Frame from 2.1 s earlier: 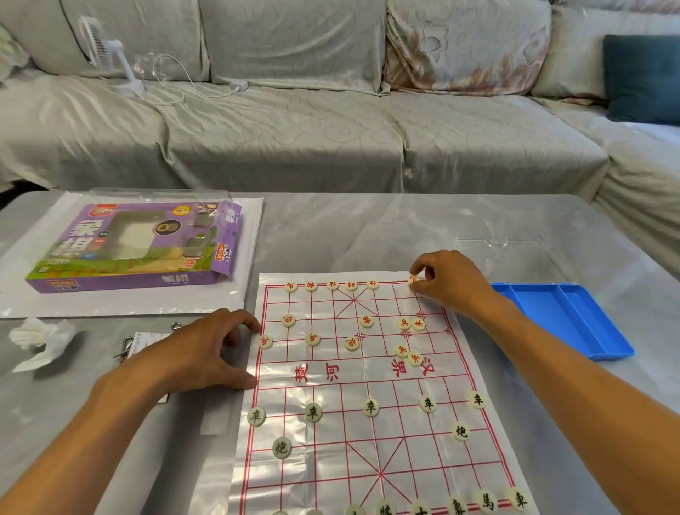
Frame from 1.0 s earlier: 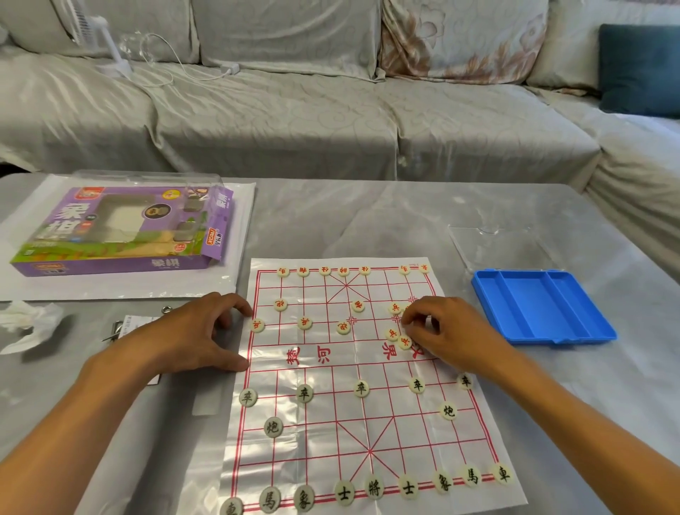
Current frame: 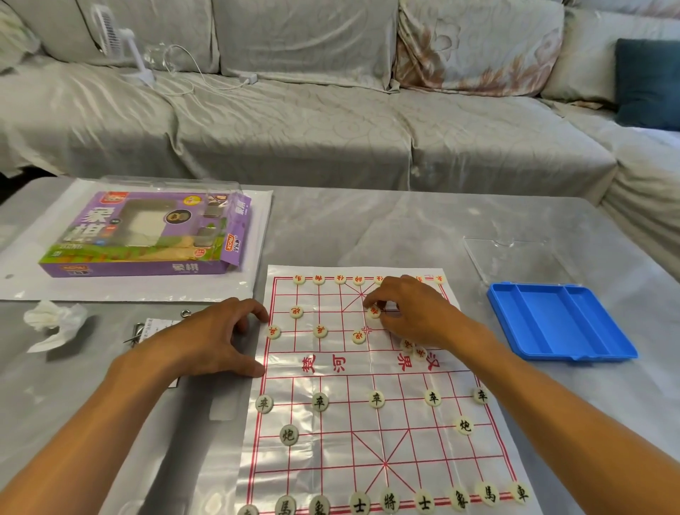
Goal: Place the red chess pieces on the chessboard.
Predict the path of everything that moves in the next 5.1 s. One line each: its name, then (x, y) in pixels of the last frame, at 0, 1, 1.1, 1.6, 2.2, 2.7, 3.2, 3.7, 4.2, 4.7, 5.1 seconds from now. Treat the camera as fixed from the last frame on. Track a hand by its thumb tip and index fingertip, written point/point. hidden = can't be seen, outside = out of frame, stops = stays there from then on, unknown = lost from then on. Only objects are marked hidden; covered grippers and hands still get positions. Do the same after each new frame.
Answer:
round red elephant chess piece: (374, 311) (401, 279) stops
round red chariot chess piece: (424, 320) (424, 320) (424, 320) (424, 320) (429, 314) (285, 276) (276, 276) stops
right hand: (372, 313)/(362, 297) (397, 280)/(391, 261) (400, 279)/(396, 260) (419, 323)/(418, 308) (419, 314)/(423, 303) (279, 274)/(283, 264) (268, 278)/(275, 269) (419, 265)/(421, 263) (413, 294)/(406, 291) (401, 319)/(406, 310) (404, 320)/(405, 308)

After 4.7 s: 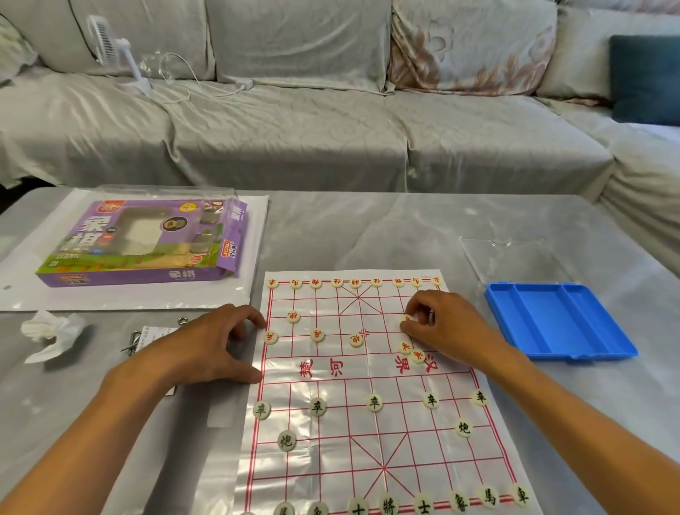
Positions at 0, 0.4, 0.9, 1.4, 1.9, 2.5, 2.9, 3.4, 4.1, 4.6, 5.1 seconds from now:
round red cannon chess piece: (356, 340) (356, 340) (357, 340) (429, 295) (432, 304) (428, 309) hidden hidden (427, 311) stops
round red soldier chess piece: (407, 322) (409, 319) (409, 320) (409, 320) (409, 320) (409, 320) (408, 319) (365, 331) stops
round red soldier chess piece: (405, 346) (405, 346) (405, 346) (405, 346) (405, 346) (405, 346) (405, 346) (403, 346) (400, 347) (407, 343) (413, 327)
right hand: (398, 322)/(403, 313) (402, 323)/(403, 310) (348, 340)/(345, 324) (420, 300)/(430, 289) (426, 310)/(420, 295) (420, 311)/(423, 299) (394, 318)/(400, 308) (358, 337)/(354, 322) (389, 351)/(392, 334) (394, 345)/(401, 331) (405, 328)/(407, 316)

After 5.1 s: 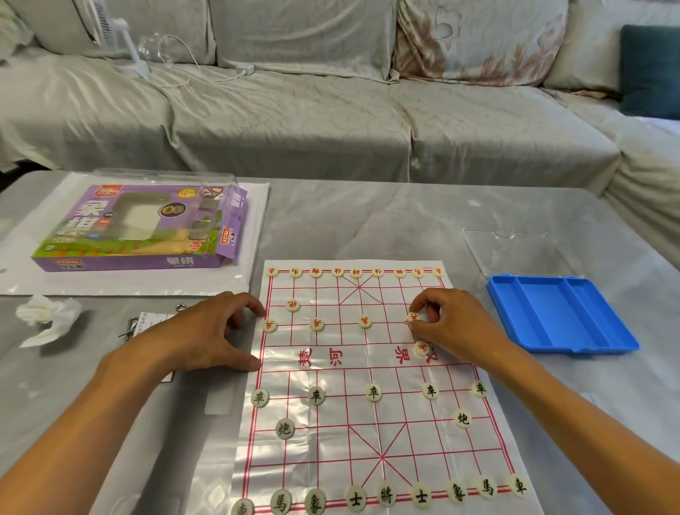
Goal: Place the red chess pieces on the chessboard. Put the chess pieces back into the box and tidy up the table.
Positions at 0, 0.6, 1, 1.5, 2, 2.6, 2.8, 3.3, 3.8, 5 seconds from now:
round red soldier chess piece: (422, 348) (425, 350) (428, 346) (443, 333) (455, 317) hidden hidden hidden (454, 318) (454, 318)
left hand: (266, 364)/(266, 313) (265, 364)/(267, 314) (265, 364)/(267, 314) (264, 364)/(266, 314) (266, 366)/(266, 316) (267, 366)/(266, 315) (265, 365)/(267, 315) (265, 363)/(265, 315) (258, 352)/(254, 310) (414, 424)/(416, 402)
right hand: (405, 319)/(407, 307) (415, 343)/(433, 340) (413, 345)/(423, 332) (431, 332)/(437, 320) (448, 320)/(448, 307) (430, 325)/(425, 295) (428, 326)/(424, 296) (424, 332)/(423, 300) (435, 327)/(439, 302) (489, 373)/(485, 347)

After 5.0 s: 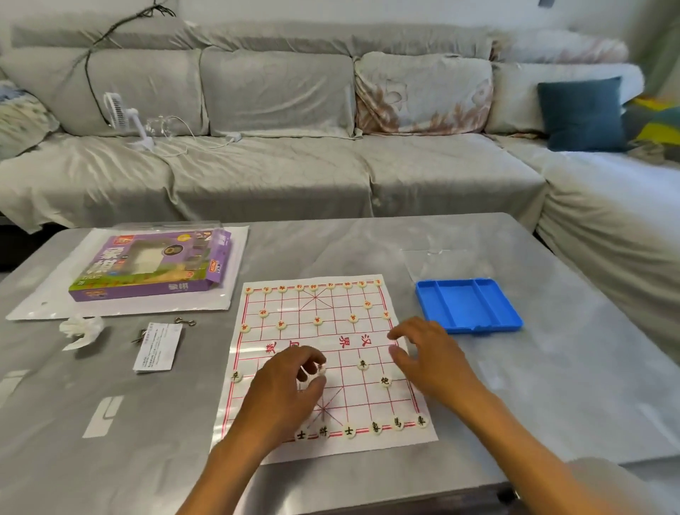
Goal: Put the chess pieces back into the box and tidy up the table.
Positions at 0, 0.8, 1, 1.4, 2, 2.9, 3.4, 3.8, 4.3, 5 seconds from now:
small white printed paper slip: (158, 347) (164, 339) (170, 338) (258, 302) (457, 303) (445, 303) stops
bunch of metal puzzle rings: (139, 338) (139, 338) (139, 338) (139, 338) (139, 338) (163, 343) (152, 332) (166, 326) (153, 327) (154, 332)
left hand: (332, 370)/(333, 355) (183, 347)/(167, 343) (175, 348)/(168, 347) (267, 306)/(259, 291) (409, 307)/(409, 299) (170, 342)/(165, 334) (142, 323)/(142, 342) (155, 328)/(160, 334) (168, 327)/(164, 323) (171, 318)/(156, 327)
right hand: (391, 339)/(391, 324) (416, 339)/(408, 334) (420, 339)/(410, 336) (427, 326)/(423, 332) (461, 308)/(467, 305) (431, 318)/(438, 315) (424, 320)/(428, 317) stops

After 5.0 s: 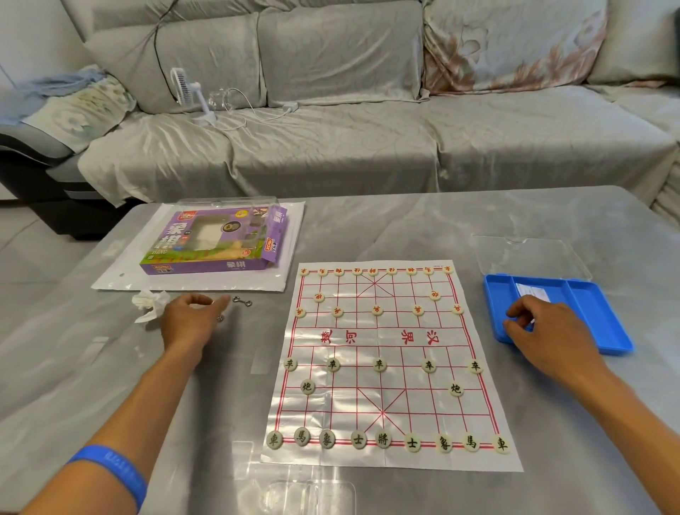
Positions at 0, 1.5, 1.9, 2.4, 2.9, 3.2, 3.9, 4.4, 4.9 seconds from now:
bunch of metal puzzle rings: (212, 310) (236, 301) (388, 280) (482, 291) (574, 301) (571, 288) (555, 300) (549, 298) (549, 298)
small twisted metal puzzle link: (242, 302) (249, 306) (247, 310) (247, 310) (247, 310) (247, 310) (247, 310) (247, 310) (251, 314)
left hand: (228, 298)/(214, 306) (238, 303)/(234, 309) (374, 244)/(399, 276) (504, 302)/(520, 304) (430, 284)/(446, 278) (427, 289)/(439, 284) (411, 292)/(421, 288) (243, 310)/(233, 302) (243, 315)/(244, 314)
right hand: (502, 319)/(508, 316) (500, 323)/(505, 319) (465, 296)/(432, 308) (506, 304)/(481, 294) (614, 278)/(592, 269) (501, 315)/(496, 301) (581, 298)/(570, 287) (509, 303)/(500, 295) (505, 306)/(498, 298)

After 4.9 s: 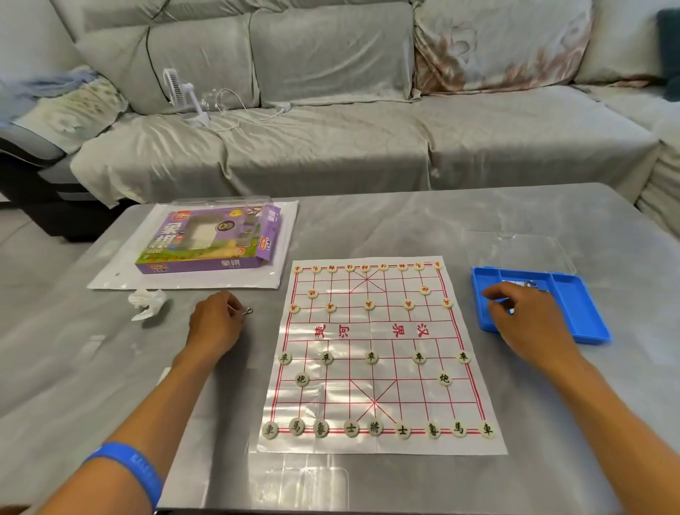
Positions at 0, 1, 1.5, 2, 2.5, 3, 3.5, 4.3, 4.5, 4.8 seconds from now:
bunch of metal puzzle rings: (529, 285) (529, 285) (529, 285) (529, 285) (529, 285) (529, 285) (529, 285) (519, 280) (508, 277) (508, 277)
small twisted metal puzzle link: (246, 311) (499, 283) hidden hidden hidden hidden hidden hidden hidden hidden
blue plastic box with clear lid: (540, 304) (540, 304) (540, 304) (537, 302) (553, 299) (541, 301) (535, 302) (537, 294) (526, 289) (526, 289)
left hand: (239, 312)/(240, 311) (494, 290)/(495, 286) (478, 274)/(475, 259) (472, 263)/(467, 240) (499, 281)/(518, 282) (562, 319)/(532, 293) (553, 311)/(531, 294) (470, 288)/(470, 266) (376, 261)/(373, 243) (265, 250)/(252, 224)
right hand: (491, 299)/(485, 291) (495, 285)/(490, 288) (543, 311)/(538, 306) (537, 314)/(532, 316) (571, 328)/(559, 323) (554, 319)/(563, 299) (552, 314)/(576, 294) (492, 296)/(541, 286) (481, 296)/(524, 283) (471, 298)/(519, 281)

